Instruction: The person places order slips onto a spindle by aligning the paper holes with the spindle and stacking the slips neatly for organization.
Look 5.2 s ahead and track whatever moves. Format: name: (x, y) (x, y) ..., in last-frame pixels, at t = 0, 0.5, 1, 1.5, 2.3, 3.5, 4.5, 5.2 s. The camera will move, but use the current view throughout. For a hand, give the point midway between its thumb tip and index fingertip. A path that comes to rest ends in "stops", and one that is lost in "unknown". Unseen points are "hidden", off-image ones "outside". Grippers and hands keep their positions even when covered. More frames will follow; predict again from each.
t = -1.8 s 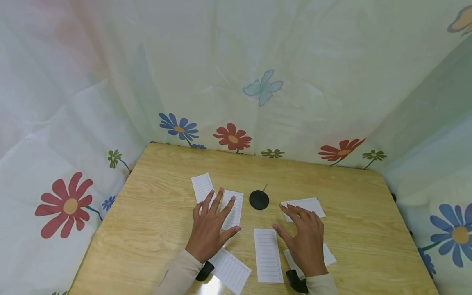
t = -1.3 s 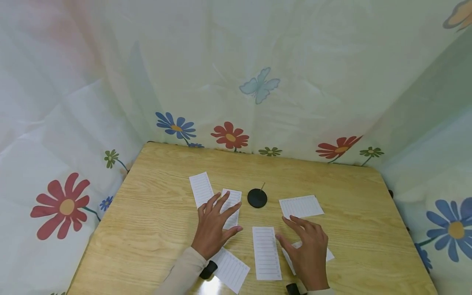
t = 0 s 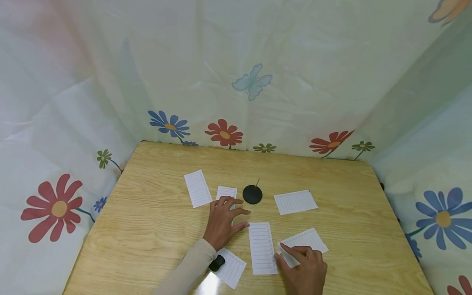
white lined order slip: (263, 248) (263, 248) (263, 248) (263, 248) (263, 247) (263, 247) (268, 239) (268, 233)
left hand: (261, 218) (262, 222) (263, 224) (263, 227) (262, 225) (261, 226) (264, 217) (265, 211)
right hand: (288, 248) (287, 258) (287, 261) (285, 265) (286, 266) (286, 265) (292, 256) (292, 249)

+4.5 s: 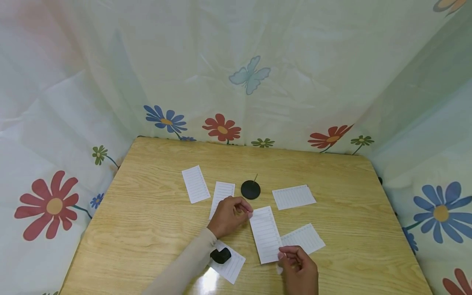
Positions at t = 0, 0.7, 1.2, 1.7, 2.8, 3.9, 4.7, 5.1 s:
white lined order slip: (265, 235) (266, 229) (266, 220) (266, 215) (266, 204) (267, 194) (268, 189) (268, 188)
left hand: (262, 213) (263, 207) (263, 199) (263, 194) (263, 184) (265, 173) (267, 168) (267, 167)
right hand: (290, 251) (290, 245) (291, 237) (290, 233) (290, 222) (291, 210) (291, 206) (290, 205)

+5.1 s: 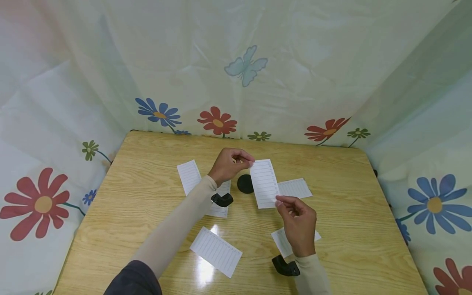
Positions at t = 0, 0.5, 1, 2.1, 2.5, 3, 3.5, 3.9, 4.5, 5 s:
white lined order slip: (265, 184) (264, 184) (263, 183) (260, 187) (258, 189) (257, 191) (256, 192) (255, 194) stops
left hand: (264, 162) (263, 163) (263, 163) (261, 167) (260, 168) (259, 171) (258, 173) (257, 174) stops
right hand: (287, 199) (285, 199) (284, 200) (280, 203) (278, 204) (277, 206) (276, 207) (275, 208) stops

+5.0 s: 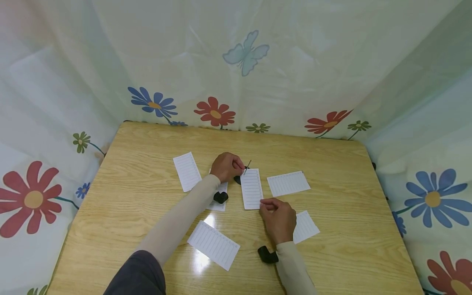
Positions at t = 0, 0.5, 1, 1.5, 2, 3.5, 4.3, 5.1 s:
left hand: (254, 170) (253, 170) (251, 169) (246, 169) (238, 180) (216, 222) (209, 238) (210, 237)
right hand: (271, 203) (271, 204) (272, 207) (271, 206) (267, 211) (250, 240) (247, 246) (246, 245)

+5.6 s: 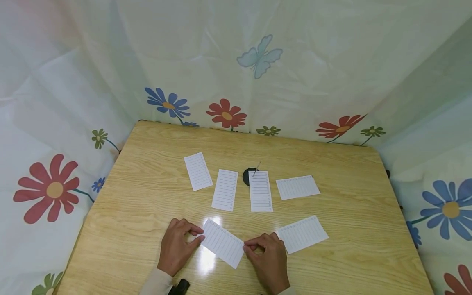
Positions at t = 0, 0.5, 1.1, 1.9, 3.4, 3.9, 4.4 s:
white lined order slip: (223, 243) (222, 242) (222, 242) (222, 241) (228, 237) (231, 233) (235, 229)
left hand: (214, 236) (212, 236) (211, 236) (212, 233) (216, 227) (220, 222) (225, 217)
right hand: (254, 247) (254, 247) (254, 247) (256, 245) (261, 243) (264, 239) (269, 237)

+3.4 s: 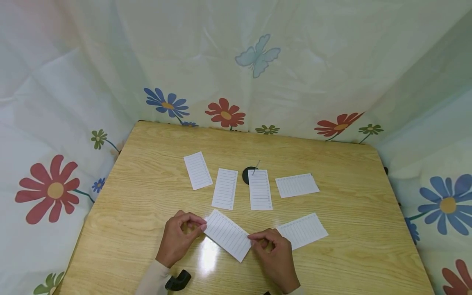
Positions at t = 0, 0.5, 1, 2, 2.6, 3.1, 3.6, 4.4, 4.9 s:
white lined order slip: (228, 235) (231, 231) (235, 227) (241, 219) (244, 213) (247, 210) (251, 206) (257, 197) (259, 194)
left hand: (217, 225) (220, 220) (225, 215) (231, 203) (237, 192) (243, 187) (250, 181) (260, 171) (262, 167)
right hand: (261, 240) (264, 237) (269, 234) (273, 230) (274, 229) (275, 229) (275, 229) (278, 222) (281, 218)

